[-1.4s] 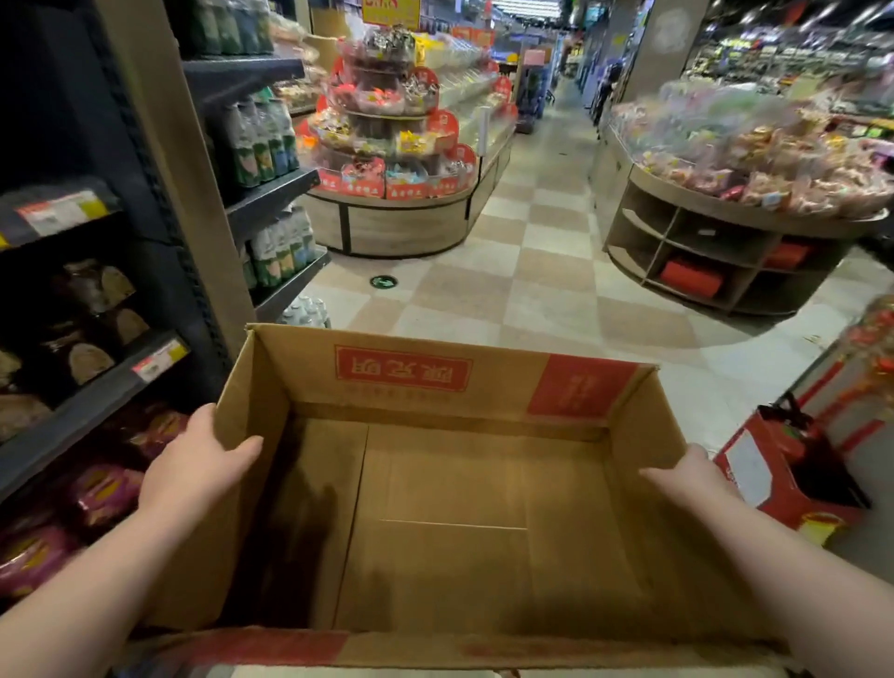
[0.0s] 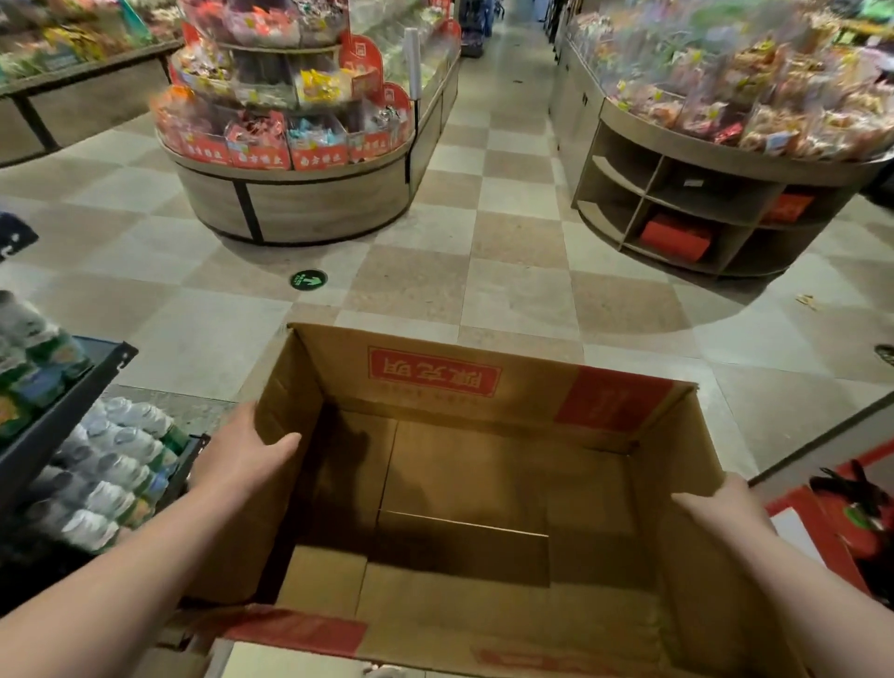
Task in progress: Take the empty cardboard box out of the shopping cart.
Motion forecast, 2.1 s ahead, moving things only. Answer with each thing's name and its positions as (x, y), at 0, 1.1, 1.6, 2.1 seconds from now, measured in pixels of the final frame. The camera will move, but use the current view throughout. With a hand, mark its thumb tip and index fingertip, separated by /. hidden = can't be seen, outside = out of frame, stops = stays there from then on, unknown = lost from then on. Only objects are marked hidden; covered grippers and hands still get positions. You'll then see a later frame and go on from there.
open brown cardboard box with red labels: (468, 510) (452, 430) (447, 464) (446, 479)
left hand: (303, 431)/(264, 405) (355, 403)/(336, 398) (366, 447)/(354, 444) (372, 468)/(356, 461)
right hand: (671, 495)/(721, 477) (561, 432)/(580, 431) (539, 469)/(555, 469) (530, 493)/(547, 489)

